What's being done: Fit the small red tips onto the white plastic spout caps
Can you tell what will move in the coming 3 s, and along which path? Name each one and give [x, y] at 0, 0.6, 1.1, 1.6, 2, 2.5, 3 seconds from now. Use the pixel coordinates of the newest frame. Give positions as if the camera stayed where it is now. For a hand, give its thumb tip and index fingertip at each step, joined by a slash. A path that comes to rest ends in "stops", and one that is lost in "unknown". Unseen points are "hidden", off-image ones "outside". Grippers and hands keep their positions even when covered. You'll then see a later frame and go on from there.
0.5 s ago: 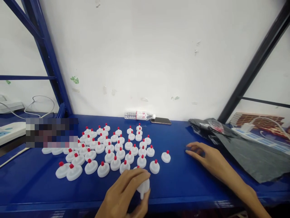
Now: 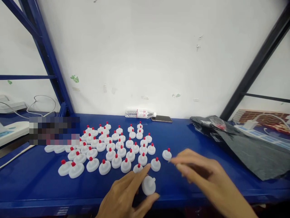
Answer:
white plastic spout cap: [149, 185] [151, 192] [180, 152] [167, 151] [165, 158] hidden hidden
small red tip: [177, 158] [151, 182] [182, 145] [168, 146] [164, 151] hidden hidden
bunch of red-tipped white caps: [111, 149] [111, 149] [111, 149] [111, 149] [114, 151] [123, 149] [129, 148]
left hand: [154, 192]/[151, 167] [158, 203]/[151, 164] [145, 198]/[149, 183] [47, 135]/[60, 125] [77, 151]/[76, 133] [108, 146]/[109, 132] [113, 143]/[113, 127]
right hand: [181, 159]/[174, 156] [152, 183]/[148, 183] [182, 147]/[181, 148] [171, 143]/[167, 136] [155, 168]/[157, 137] [140, 167]/[139, 137] [155, 141]/[149, 128]

